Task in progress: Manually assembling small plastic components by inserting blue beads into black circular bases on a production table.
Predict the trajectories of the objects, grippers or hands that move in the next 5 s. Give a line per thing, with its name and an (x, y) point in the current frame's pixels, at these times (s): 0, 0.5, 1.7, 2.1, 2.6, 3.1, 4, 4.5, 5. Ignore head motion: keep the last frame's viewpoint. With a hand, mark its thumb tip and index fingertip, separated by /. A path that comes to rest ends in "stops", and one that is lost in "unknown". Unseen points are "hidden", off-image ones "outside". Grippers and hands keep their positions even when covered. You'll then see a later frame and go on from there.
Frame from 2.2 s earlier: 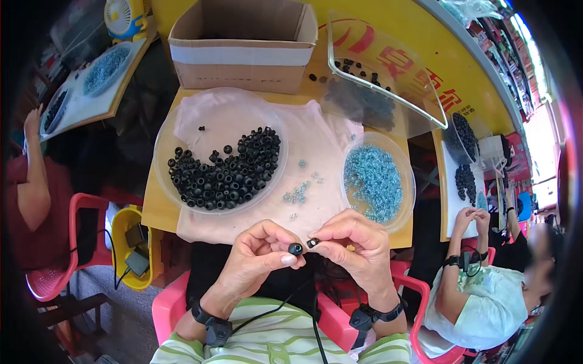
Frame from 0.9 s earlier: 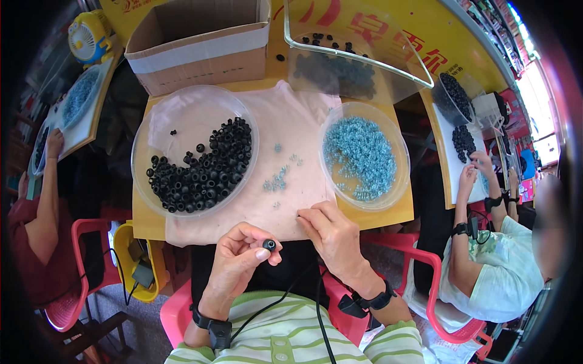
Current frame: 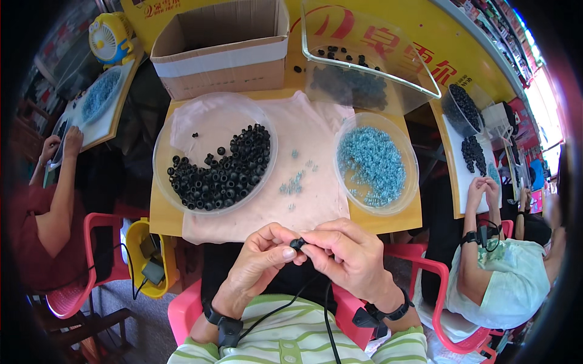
black round plastic base: hidden hidden (227, 158) (274, 223) (304, 244) (298, 239) (266, 263) (276, 269) (265, 277)
small translucent blue bead: hidden hidden hidden (307, 215) (311, 244) hidden hidden hidden hidden
left hand: (288, 252)/(290, 242) (299, 251)/(298, 245) (226, 164)/(223, 154) (268, 227)/(271, 210) (299, 253)/(302, 235) (293, 247)/(297, 232) (261, 271)/(260, 259) (269, 276)/(270, 264) (259, 281)/(263, 267)
right hand: (307, 249)/(309, 238) (310, 251)/(312, 235) (302, 220)/(298, 210) (312, 222)/(313, 214) (317, 248)/(317, 239) (314, 245)/(306, 232) (225, 159)/(223, 158) (223, 158)/(223, 158) (286, 213)/(290, 207)

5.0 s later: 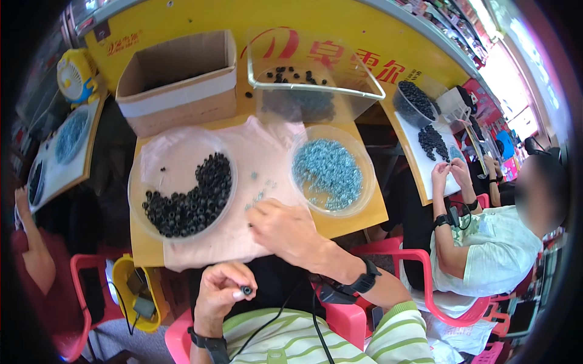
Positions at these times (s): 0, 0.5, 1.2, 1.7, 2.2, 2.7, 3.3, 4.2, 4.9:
black round plastic base: (246, 290) (256, 291) (261, 284) (261, 293) (269, 291) (286, 260) hidden hidden hidden
small black plastic plug: (251, 225) (269, 225) (268, 286) (262, 291) hidden hidden hidden hidden hidden
small translucent blue bead: hidden hidden hidden hidden hidden hidden hidden (253, 224) (265, 239)
left hand: (241, 295)/(242, 281) (250, 297)/(252, 285) (256, 292)/(256, 278) (257, 298)/(257, 286) (258, 293)/(262, 285) (274, 263)/(279, 255) (258, 226)/(258, 212) (246, 243)/(246, 229) (258, 247)/(261, 233)
right hand: (256, 230)/(258, 224) (273, 233)/(272, 223) (276, 289)/(268, 280) (270, 291)/(261, 286) (277, 296)/(269, 284) (289, 266)/(285, 253) (322, 83)/(327, 75) (260, 230)/(259, 220) (268, 237)/(267, 228)

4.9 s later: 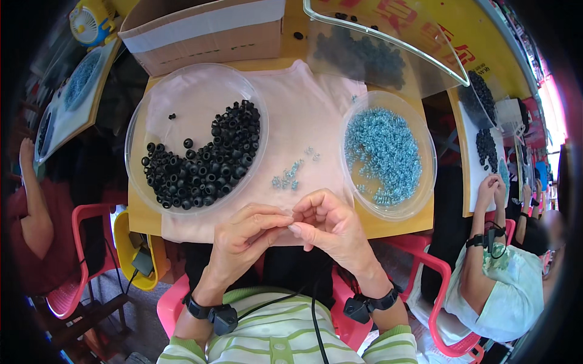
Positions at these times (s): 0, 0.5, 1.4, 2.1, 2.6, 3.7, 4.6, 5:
small translucent blue bead: (291, 225) (287, 224) (283, 219) (281, 214) (291, 222) (292, 220) hidden hidden
left hand: (280, 231)/(288, 217) (280, 229)/(285, 215) (277, 223)/(278, 215) (278, 222)/(279, 210) (282, 229)/(288, 216) (281, 226)/(287, 210) (274, 218)/(281, 208) (275, 219)/(284, 209)
right hand: (295, 224)/(297, 211) (295, 224)/(295, 216) (291, 227)/(293, 217) (307, 214)/(311, 207) (297, 227)/(301, 222) (297, 228)/(300, 220) (301, 194)/(306, 186) (302, 184)/(305, 174)

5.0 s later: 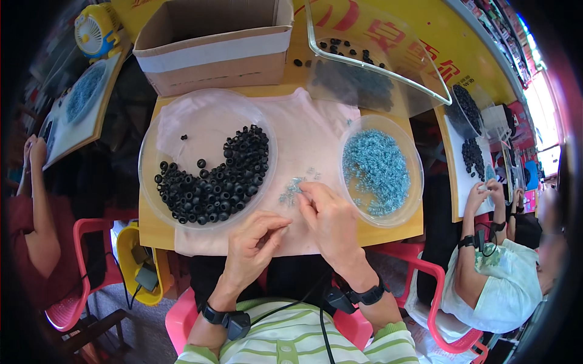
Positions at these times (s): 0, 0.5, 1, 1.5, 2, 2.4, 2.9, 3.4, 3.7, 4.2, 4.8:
small translucent blue bead: hidden (298, 225) (292, 228) (293, 227) (291, 228) (287, 225) (286, 225) (285, 230) (288, 229) (281, 224) (288, 232)
left hand: (280, 231)/(288, 222) (288, 234)/(293, 216) (284, 234)/(286, 223) (289, 233)/(288, 223) (284, 233)/(285, 220) (282, 232)/(283, 220) (280, 227)/(277, 223) (279, 227)/(279, 224) (285, 234)/(286, 219) (277, 232)/(274, 226) (281, 239)/(281, 229)
right hand: (303, 199)/(306, 190) (304, 225)/(299, 221) (299, 232)/(299, 224) (298, 232)/(299, 224) (296, 231)/(294, 225) (297, 234)/(296, 224) (293, 232)/(294, 222) (292, 236)/(293, 228) (300, 229)/(294, 225) (305, 227)/(306, 219) (297, 236)/(299, 230)

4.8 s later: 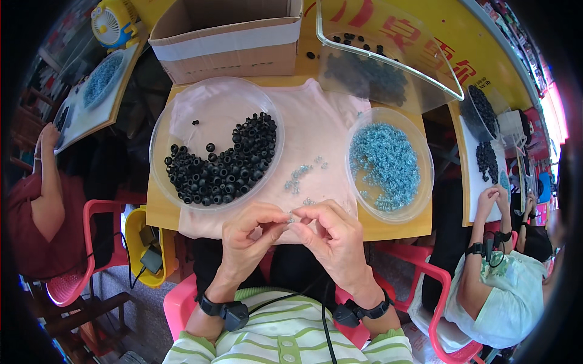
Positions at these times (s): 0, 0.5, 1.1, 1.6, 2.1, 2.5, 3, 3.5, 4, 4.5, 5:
small translucent blue bead: (291, 219) (294, 219) (305, 233) (307, 249) (313, 231) (308, 233) (306, 231) (328, 251) (316, 274) hidden hidden
black round plastic base: hidden hidden hidden hidden hidden hidden hidden (284, 245) (306, 274) (294, 250) (264, 248)
left hand: (284, 226)/(285, 216) (285, 225)/(288, 215) (284, 234)/(287, 217) (300, 256)/(303, 247) (213, 160)/(212, 152) (215, 154)/(210, 149) (216, 147)/(213, 143) (280, 249)/(280, 240) (299, 286)/(299, 269) (289, 259)/(285, 245) (263, 257)/(253, 244)
right hand: (300, 224)/(303, 218) (299, 225)/(301, 220) (309, 239)/(310, 233) (311, 252)/(308, 244) (313, 234)/(316, 229) (309, 237)/(312, 231) (309, 233)/(312, 229) (328, 251)/(328, 243) (320, 277)/(320, 266) (309, 256)/(301, 237) (250, 171)/(249, 162)

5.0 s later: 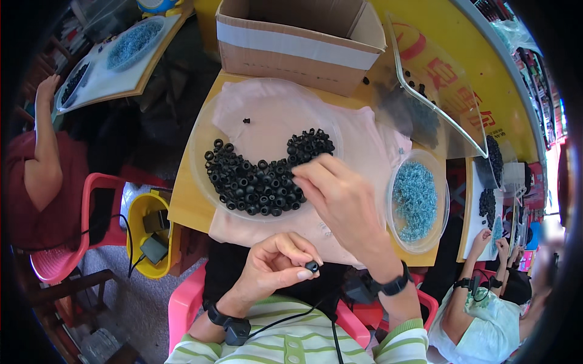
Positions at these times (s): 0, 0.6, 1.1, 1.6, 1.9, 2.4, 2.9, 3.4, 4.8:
black round plastic base: (312, 267) (318, 281) (322, 283) (326, 286) (344, 276) (354, 271) (357, 276) (360, 273) hidden
small black plastic plug: hidden hidden (361, 241) (362, 250) (363, 257) (366, 273) (361, 273) hidden hidden
left hand: (307, 274)/(302, 262) (311, 288)/(311, 278) (316, 289)/(320, 276) (322, 289)/(326, 278) (338, 280)/(343, 268) (347, 278)/(352, 264) (346, 280)/(353, 271) (349, 274)/(355, 264) (295, 212)/(298, 206)
right hand: (304, 188)/(306, 179) (290, 156)/(288, 152) (362, 248)/(363, 238) (357, 248)/(361, 239) (365, 262)/(366, 255) (372, 276)/(371, 267) (360, 285)/(371, 272) (360, 275)/(371, 266) (345, 237)/(347, 230)

